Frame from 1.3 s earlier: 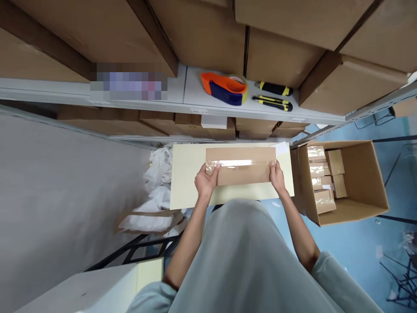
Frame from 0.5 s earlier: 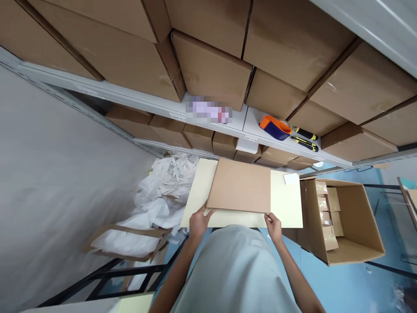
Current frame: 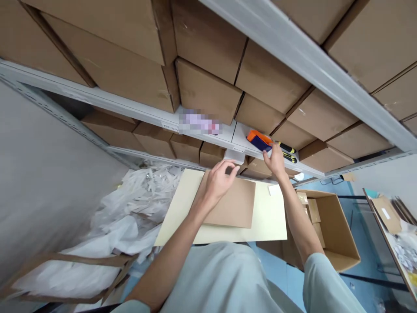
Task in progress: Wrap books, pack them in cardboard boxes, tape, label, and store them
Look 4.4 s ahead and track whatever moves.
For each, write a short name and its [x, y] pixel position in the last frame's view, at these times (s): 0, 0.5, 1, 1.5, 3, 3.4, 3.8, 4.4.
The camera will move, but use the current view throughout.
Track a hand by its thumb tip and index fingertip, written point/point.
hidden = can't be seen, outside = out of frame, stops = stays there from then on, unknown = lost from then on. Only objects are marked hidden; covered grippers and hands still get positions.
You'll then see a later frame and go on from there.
flat brown cardboard box: [229, 202] [229, 202] [229, 202] [229, 202] [229, 202] [229, 202] [235, 198] [242, 193]
orange and blue tape dispenser: [260, 141] [256, 143] [267, 217] [268, 235] [263, 217] [261, 217] [266, 215] [261, 231]
left hand: [235, 168]/[234, 171] [248, 193]/[249, 193] [271, 234]/[268, 231] [272, 237]/[266, 231] [233, 226]/[232, 228] [232, 223]/[222, 227] unknown
right hand: [265, 152]/[267, 146] [261, 156]/[261, 150] [274, 229]/[264, 225] [276, 247]/[269, 241] [265, 227]/[265, 222] [263, 226]/[264, 221] [264, 226]/[265, 225] [270, 235]/[266, 238]

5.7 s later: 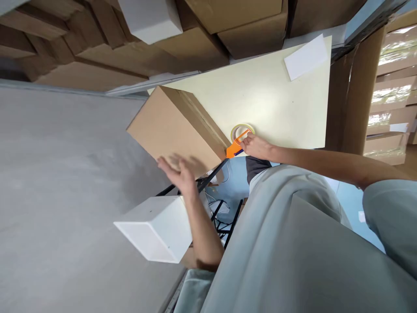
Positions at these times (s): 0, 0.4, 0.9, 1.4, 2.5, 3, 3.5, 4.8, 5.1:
flat brown cardboard box: hidden [177, 126] [189, 122] [196, 119] [200, 118] [204, 130] [202, 127] [181, 120] [183, 126]
orange and blue tape dispenser: [240, 142] [240, 148] [284, 97] [262, 99] [269, 107] [297, 80] [261, 88] [254, 119] [230, 88]
right hand: [247, 145]/[241, 146] [248, 151]/[242, 152] [292, 100]/[290, 104] [272, 103]/[268, 102] [281, 108]/[276, 109] [308, 81]/[306, 89] [278, 88]/[275, 91] [259, 129]/[257, 121] unknown

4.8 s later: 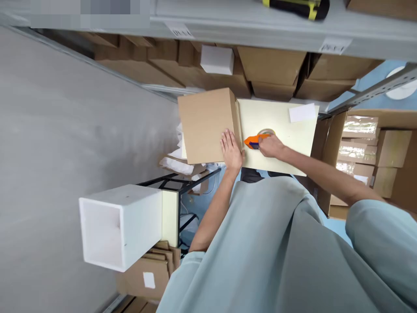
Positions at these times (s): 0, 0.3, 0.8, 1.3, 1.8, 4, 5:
flat brown cardboard box: [208, 125] [208, 129] [181, 132] [181, 132] [213, 125] [230, 129] [230, 130]
orange and blue tape dispenser: [259, 140] [251, 116] [223, 23] outside hidden outside outside
left hand: [243, 150]/[231, 132] [238, 150]/[231, 132] [219, 81]/[195, 27] [220, 105]/[212, 74] [236, 151]/[239, 139] [197, 116]/[203, 120] [206, 135]/[199, 125]

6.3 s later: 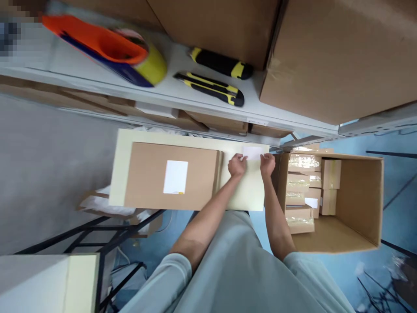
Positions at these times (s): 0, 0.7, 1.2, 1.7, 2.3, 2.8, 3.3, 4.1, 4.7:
white label with yellow mark: [253, 154] [254, 154] [244, 152] [245, 153] [245, 154] [245, 153] [245, 154] [154, 241] hidden
left hand: [246, 158]/[244, 158] [248, 151]/[242, 150] [232, 144]/[233, 152] [234, 147]/[236, 153] [235, 152]/[239, 158] [235, 141]/[236, 148] [232, 150]/[237, 150] [128, 226]/[156, 214] outside
right hand: [263, 155]/[263, 156] [256, 158]/[253, 156] [248, 159]/[243, 145] [248, 158]/[243, 145] [248, 158]/[244, 145] [249, 158]/[244, 144] [246, 159]/[243, 143] [220, 191]/[214, 192] outside/[89, 311]

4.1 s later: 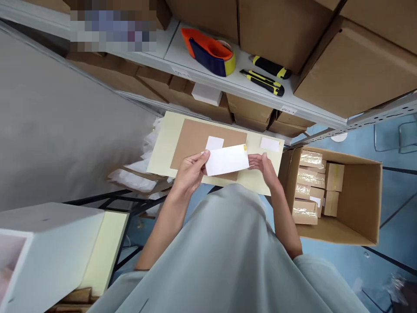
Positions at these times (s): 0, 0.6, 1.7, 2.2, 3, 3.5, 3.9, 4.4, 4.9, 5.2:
white label with yellow mark: [227, 160] [85, 178] outside [76, 152] [132, 139] [154, 141] [175, 147] [194, 158] [187, 164] [199, 154]
left hand: [211, 150]/[214, 158] [131, 187]/[142, 183] [84, 184]/[96, 184] [123, 141]/[126, 142] [152, 148]/[169, 152] [162, 150]/[163, 155] [173, 158]/[172, 163] [181, 165]/[186, 166] [191, 163]/[194, 165] [199, 152]/[200, 153]
right hand: [256, 151]/[246, 158] [189, 167]/[198, 183] [71, 187]/[86, 185] [151, 163]/[161, 173] [169, 164]/[173, 163] [186, 162]/[189, 165] [196, 160]/[201, 164] [213, 168]/[216, 171] [210, 173]/[210, 176] [215, 155]/[219, 159]

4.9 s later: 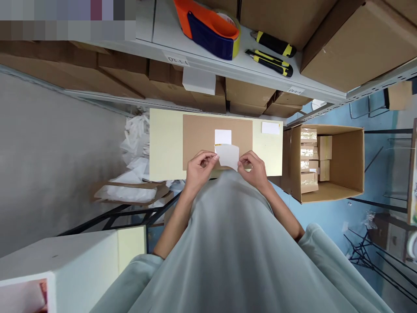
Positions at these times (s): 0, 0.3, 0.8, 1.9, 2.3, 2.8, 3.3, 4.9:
flat brown cardboard box: [218, 142] [218, 142] [218, 142] [218, 142] [218, 142] [218, 142] [219, 144] [361, 252]
white label with yellow mark: [227, 156] [224, 146] [223, 144] [223, 143] [223, 142] [223, 142] [222, 141] [415, 296]
left hand: [217, 156]/[217, 159] [214, 145]/[214, 147] [214, 143]/[216, 145] [218, 140]/[212, 138] [224, 144]/[226, 133] [207, 149]/[205, 137] [191, 162]/[185, 153] unknown
right hand: [239, 162]/[239, 165] [232, 145]/[235, 149] [231, 143]/[233, 146] [229, 138]/[232, 142] [226, 144]/[224, 132] [238, 154]/[240, 142] [240, 172]/[247, 157] [356, 281]/[361, 272]

